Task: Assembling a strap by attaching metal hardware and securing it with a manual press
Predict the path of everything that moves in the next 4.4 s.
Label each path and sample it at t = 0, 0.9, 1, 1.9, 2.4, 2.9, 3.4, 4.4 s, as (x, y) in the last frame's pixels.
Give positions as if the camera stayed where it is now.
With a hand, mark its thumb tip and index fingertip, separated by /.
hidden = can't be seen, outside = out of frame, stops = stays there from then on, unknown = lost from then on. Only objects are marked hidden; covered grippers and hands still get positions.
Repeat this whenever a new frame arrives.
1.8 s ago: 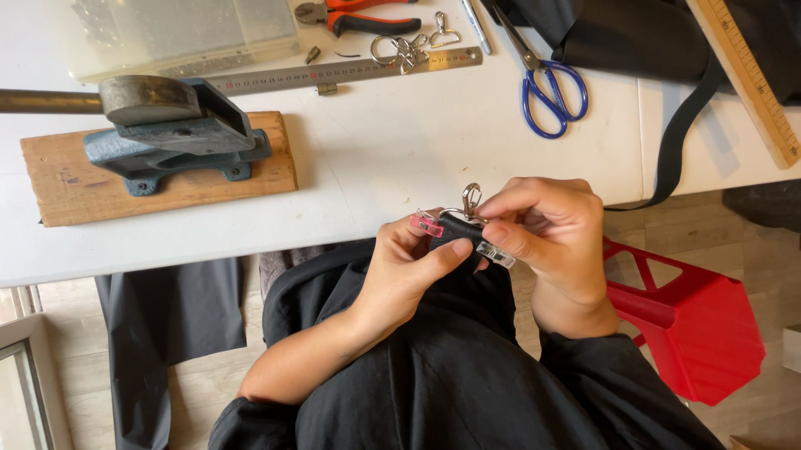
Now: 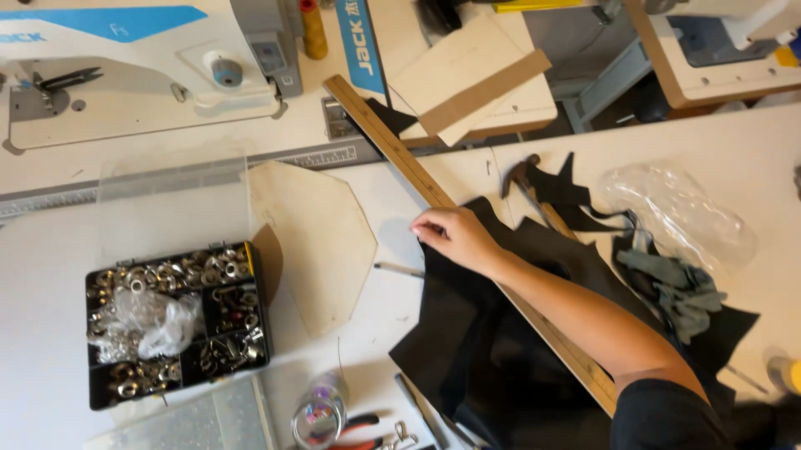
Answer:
right hand: (414, 230)/(412, 229) (428, 277)/(420, 282) (477, 356)/(467, 363) outside outside outside unknown

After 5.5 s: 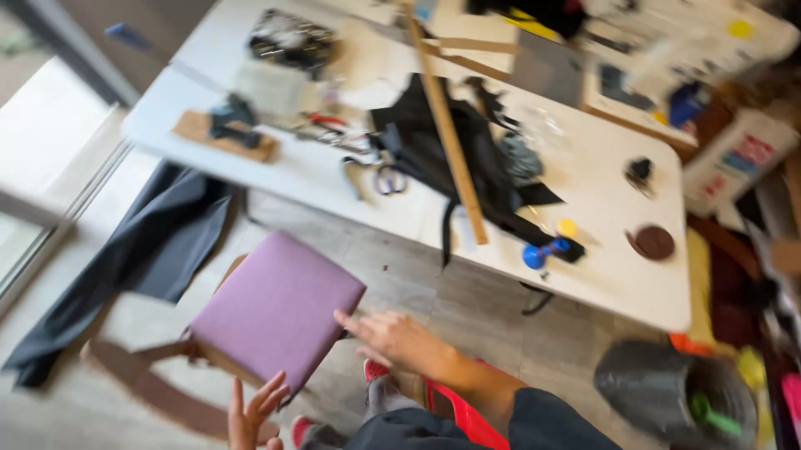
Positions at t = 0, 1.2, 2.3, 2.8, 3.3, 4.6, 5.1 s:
roll of black fabric: (128, 252) (128, 252) (155, 225) (103, 223) outside hidden hidden
left hand: (272, 443)/(233, 377) outside (51, 387)/(19, 372) (13, 396)/outside outside unknown
right hand: (358, 352)/(337, 315) outside (72, 317)/(58, 315) (17, 317)/(11, 319) outside unknown

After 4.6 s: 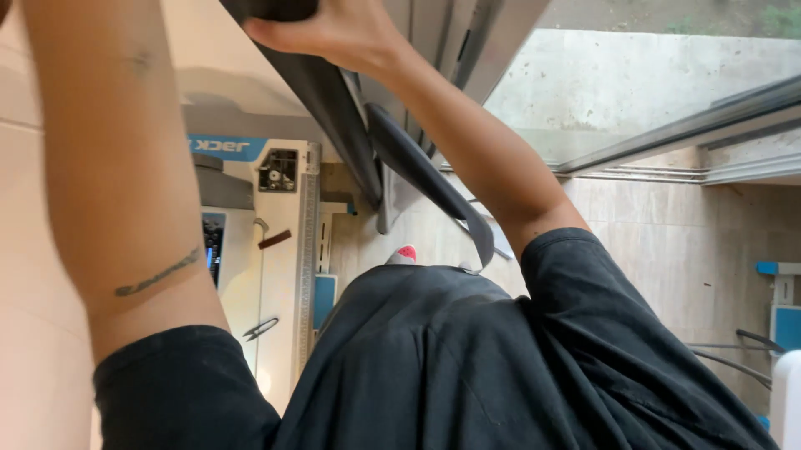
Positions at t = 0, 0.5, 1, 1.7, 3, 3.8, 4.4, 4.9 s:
roll of black fabric: hidden (343, 69) (346, 77) (339, 134) stops

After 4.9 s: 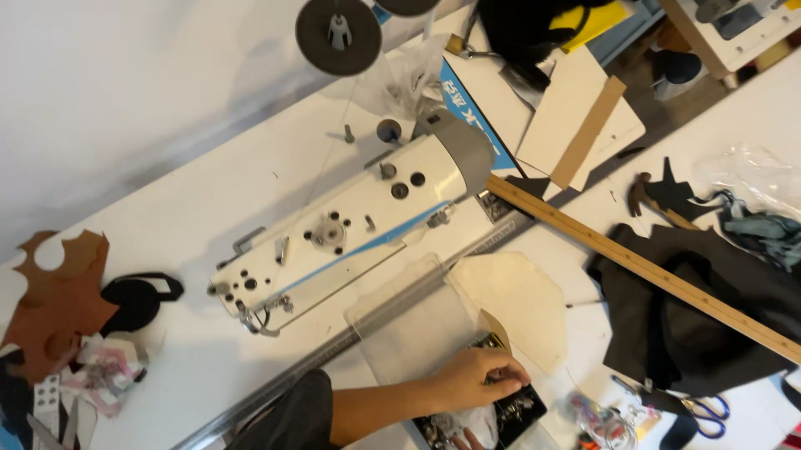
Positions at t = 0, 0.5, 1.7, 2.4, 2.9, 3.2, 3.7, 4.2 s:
left hand: (518, 383)/(526, 381) (503, 330)/(511, 326) outside outside outside outside outside outside

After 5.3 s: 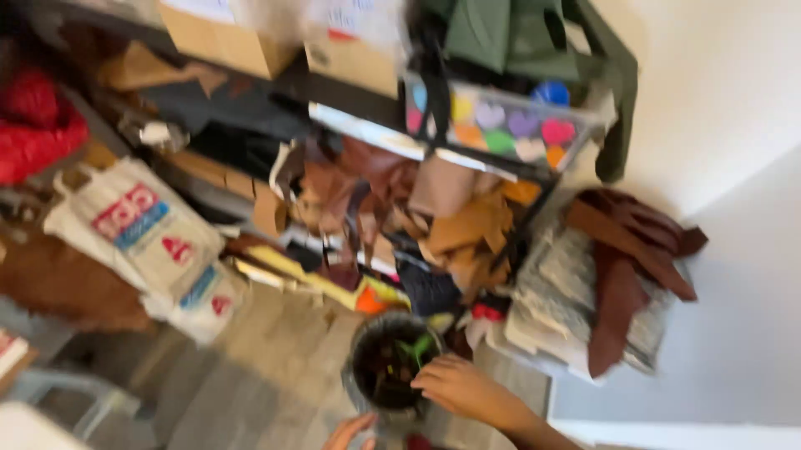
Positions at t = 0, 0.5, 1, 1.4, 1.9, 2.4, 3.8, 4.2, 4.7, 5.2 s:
large translucent plastic bag: (369, 25) (369, 25) (369, 25) (377, 7) outside outside outside stops
left hand: (374, 438)/(373, 412) (210, 169)/(230, 167) (187, 124)/(201, 120) (220, 17)/(229, 5) outside outside outside outside (154, 40)/(163, 39) (220, 89)/(234, 94)
right hand: (421, 393)/(414, 387) (246, 188)/(244, 185) (197, 101)/(197, 88) (300, 42)/outside outside outside outside outside (222, 13)/outside (266, 144)/(272, 114)

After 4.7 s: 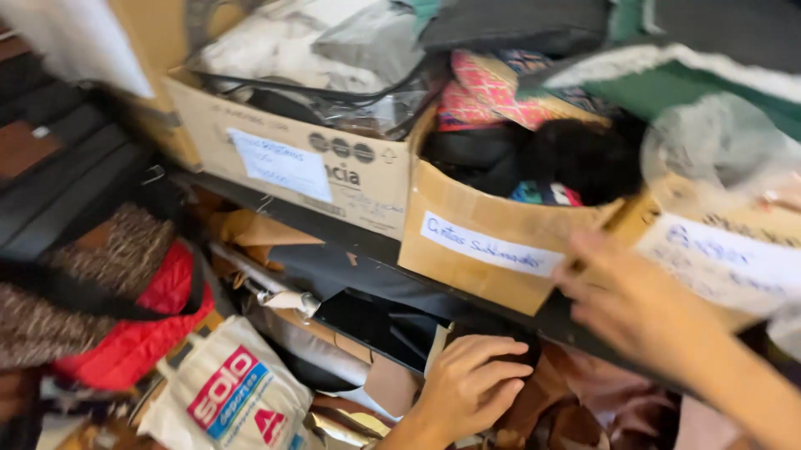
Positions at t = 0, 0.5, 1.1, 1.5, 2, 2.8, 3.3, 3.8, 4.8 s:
olive green fabric: outside outside outside (798, 206) outside outside outside outside hidden
left hand: (518, 376)/(527, 371) outside outside outside outside outside outside outside outside
right hand: (576, 313)/(559, 273) outside outside outside outside outside outside outside outside

